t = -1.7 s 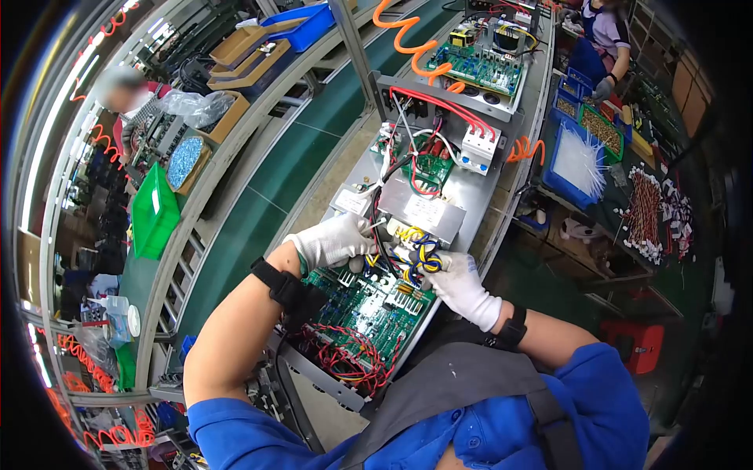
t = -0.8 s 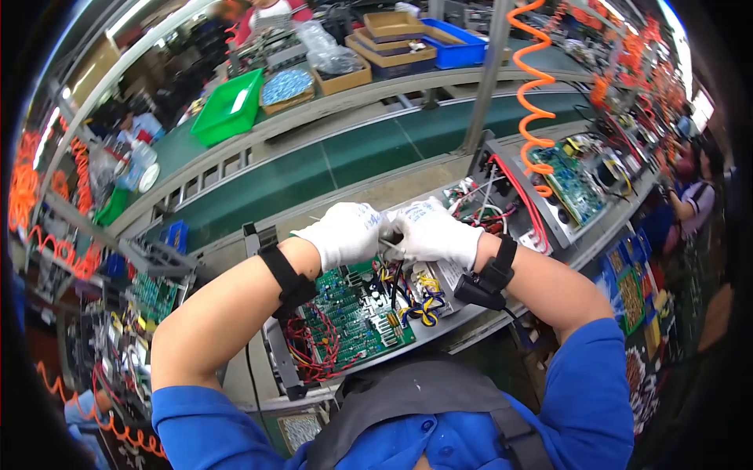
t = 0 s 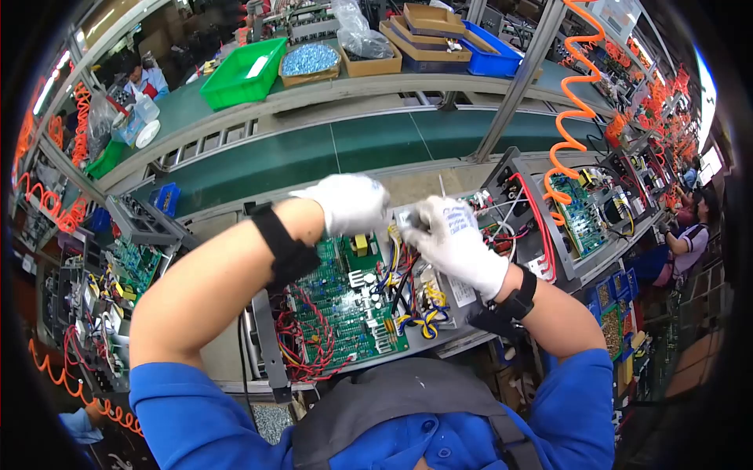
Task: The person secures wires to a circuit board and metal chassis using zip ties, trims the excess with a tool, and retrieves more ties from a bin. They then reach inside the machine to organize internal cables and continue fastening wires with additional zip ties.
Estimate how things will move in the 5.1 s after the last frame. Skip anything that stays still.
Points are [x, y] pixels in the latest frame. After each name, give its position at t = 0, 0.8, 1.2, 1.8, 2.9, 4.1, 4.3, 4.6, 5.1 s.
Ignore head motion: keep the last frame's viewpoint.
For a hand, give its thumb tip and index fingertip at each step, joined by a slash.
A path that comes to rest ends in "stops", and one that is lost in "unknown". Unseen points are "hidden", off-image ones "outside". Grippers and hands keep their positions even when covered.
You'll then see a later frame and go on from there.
white zip tie: hidden [368, 211] [310, 249] [316, 268] hidden [285, 243] [285, 240] [249, 265] [390, 421]
yellow and blue wires with white connector: [394, 241] [393, 246] [385, 246] [379, 248] [374, 248] [388, 268] [391, 252] stops
left hand: [379, 216]/[382, 209] [354, 220]/[345, 213] [295, 252]/[290, 243] [299, 263]/[298, 256] [327, 231]/[322, 223] [282, 246]/[279, 243] [279, 243]/[277, 245] [256, 272]/[263, 274] [389, 415]/[389, 400]
right hand: [407, 229]/[413, 223] [411, 241]/[407, 234] [393, 251]/[381, 228] [380, 249]/[388, 239] [381, 247]/[386, 245] [379, 243]/[381, 234] [370, 241]/[375, 222] [485, 372]/[472, 352] [430, 341]/[436, 348]

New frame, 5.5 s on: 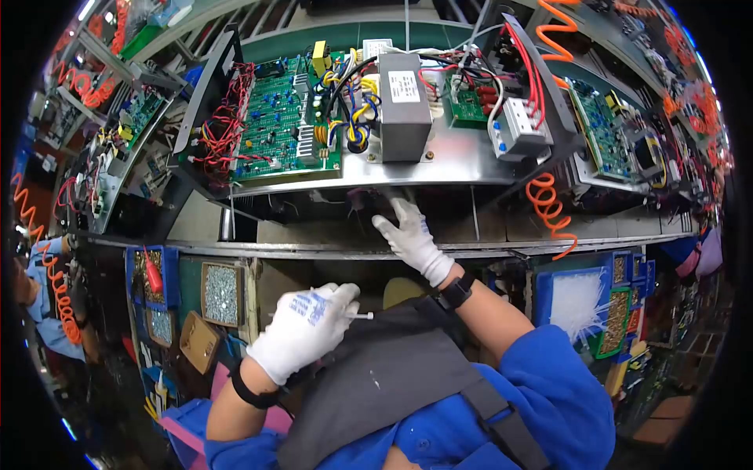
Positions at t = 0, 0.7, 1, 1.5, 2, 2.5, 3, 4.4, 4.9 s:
white zip tie: [359, 316] [349, 352] [393, 231] [285, 217] [350, 232] [349, 231] [347, 233] hidden [389, 214]
red and yellow lead with white plug: hidden [404, 185] [424, 202] [355, 243] hidden hidden hidden hidden hidden
left hand: [351, 309]/[351, 295] [344, 349]/[346, 335] [380, 231]/[393, 199] [348, 215]/[352, 202] [342, 195]/[345, 186] [340, 187]/[344, 173] [340, 189]/[342, 176] [375, 280]/[379, 255] [371, 207]/[380, 215]
right hand: [376, 219]/[383, 205] [416, 193]/[412, 190] [434, 211]/[431, 207] [359, 246]/[352, 242] [398, 181]/[409, 188] [399, 185]/[379, 160] [406, 179]/[378, 159] [358, 278]/[354, 260] [409, 208]/[412, 207]

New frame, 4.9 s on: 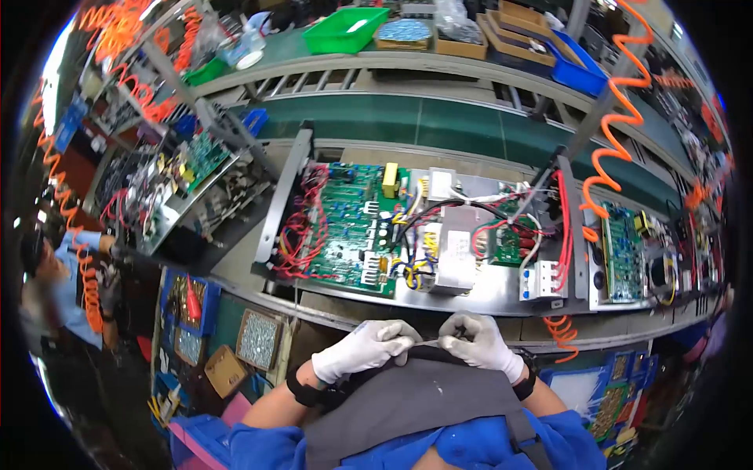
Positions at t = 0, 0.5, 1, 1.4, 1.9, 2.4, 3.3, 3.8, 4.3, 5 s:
white zip tie: [426, 343] [339, 314] [307, 315] [382, 238] hidden hidden [407, 207] [420, 202] stops
left hand: [414, 340]/[418, 340] [324, 320]/[332, 322] [294, 320]/[301, 321] [365, 249]/[374, 247] [386, 201]/[391, 202] [389, 174]/[397, 182] [407, 194]/[408, 198] [412, 202]/[410, 212] [412, 202]/[407, 211] [415, 206]/[406, 204]
right hand: [441, 342]/[443, 339] [382, 323]/[377, 311] [442, 217]/[443, 200] [431, 210]/[413, 189] [432, 209]/[429, 200] [428, 222]/[435, 213] [421, 223]/[426, 216] [429, 220]/[429, 217] [427, 221]/[429, 215] [431, 203]/[433, 202]

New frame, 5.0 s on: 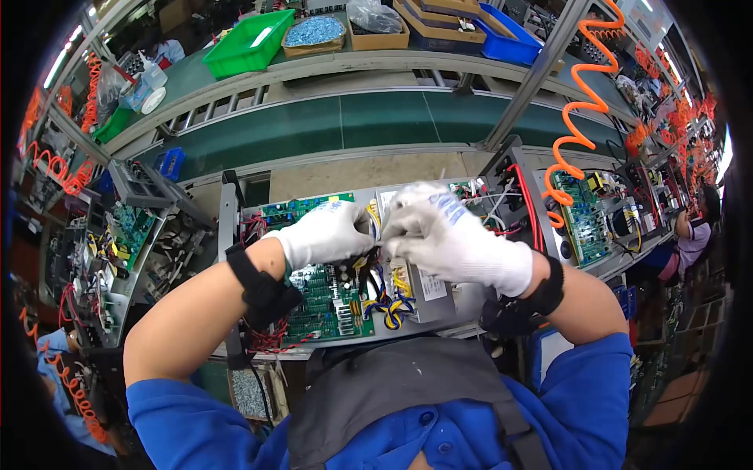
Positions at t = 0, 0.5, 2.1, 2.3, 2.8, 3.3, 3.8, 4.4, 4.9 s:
open welding machine chassis with circuit board: [382, 264] [382, 264] [382, 264] [382, 264] [382, 264] [387, 260] [370, 287] [330, 301] [330, 301]
white zip tie: [380, 244] [399, 250] hidden hidden hidden hidden hidden hidden hidden
bunch of white zip ties: hidden hidden hidden hidden hidden [241, 367] [252, 390] [267, 419] [294, 408]
right hand: [395, 246]/[396, 243] [432, 223]/[420, 223] unknown

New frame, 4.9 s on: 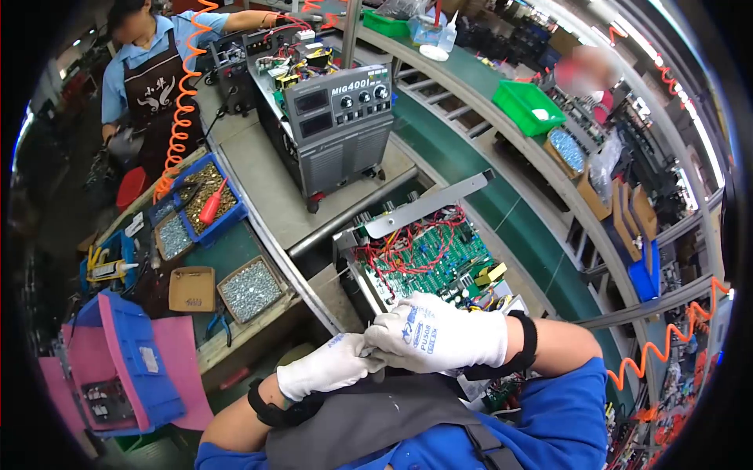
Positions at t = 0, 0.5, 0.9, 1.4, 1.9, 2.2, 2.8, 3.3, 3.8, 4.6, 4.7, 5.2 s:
bunch of white zip ties: [367, 352] [365, 308] [363, 274] [322, 302] [408, 306] [387, 278] [318, 309] [385, 327] [391, 329] [377, 350] [377, 351] [365, 350]
white zip tie: hidden [411, 340] hidden hidden hidden hidden hidden [375, 267] [388, 268] [411, 269] [410, 270] [409, 262]
bundle of red wires: [406, 247] [406, 247] [398, 243] [389, 248] [384, 248] [387, 249] [390, 250] [388, 253] [384, 250] [398, 245] [398, 245] [405, 237]
left hand: [384, 367]/[387, 371] [377, 317]/[382, 300] [361, 291]/[366, 279] [383, 315]/[387, 306] [401, 315]/[401, 303] [381, 291]/[387, 284] [395, 309]/[400, 290] [392, 289]/[394, 291] [393, 277]/[395, 279] [407, 288]/[403, 280] [407, 288]/[404, 279] [401, 274]/[397, 241]
right hand: [382, 357]/[384, 345] [447, 330]/[441, 322] [442, 249]/[429, 229] [428, 280]/[416, 267] [407, 265]/[400, 250] [411, 282]/[394, 265] [408, 263]/[402, 244] [413, 265]/[396, 243] [406, 263]/[404, 255] [429, 264]/[416, 256] [428, 266]/[416, 259] [439, 276]/[434, 274]

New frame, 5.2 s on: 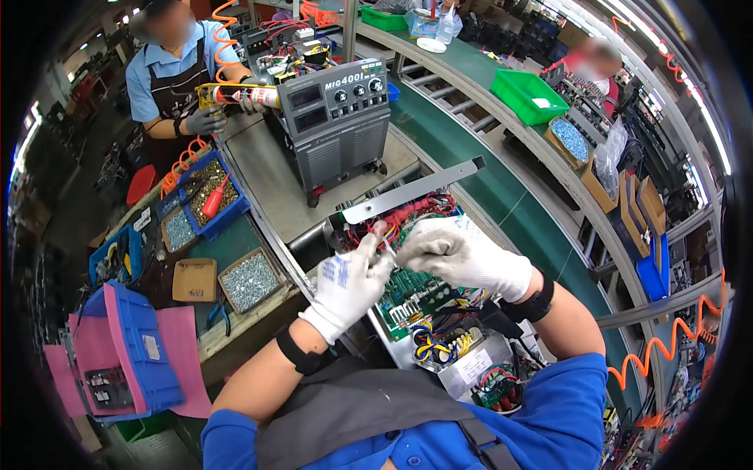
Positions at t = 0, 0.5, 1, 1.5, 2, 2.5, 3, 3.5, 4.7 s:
bunch of white zip ties: [344, 338] [298, 248] [410, 329] [410, 304] [409, 279] [408, 256] [377, 260] [348, 263] [328, 270]
white zip tie: [389, 249] [384, 261] [385, 232] stops
white zip tie: hidden hidden hidden hidden [488, 259] hidden hidden hidden [409, 248]
left hand: [383, 261]/[379, 228] [374, 256]/[367, 257] [414, 338]/[426, 327] [424, 345]/[437, 330] [377, 268]/[381, 256] [415, 280]/[423, 266] [408, 265]/[414, 260] [402, 270]/[412, 264] [394, 280]/[396, 273]
right hand: [414, 262]/[409, 259] [395, 275]/[388, 274] [434, 333]/[428, 322] [430, 325]/[430, 312] [514, 251]/[515, 252] [438, 237]/[429, 224] [422, 219]/[422, 213] [431, 238]/[413, 222] [428, 245]/[424, 234]

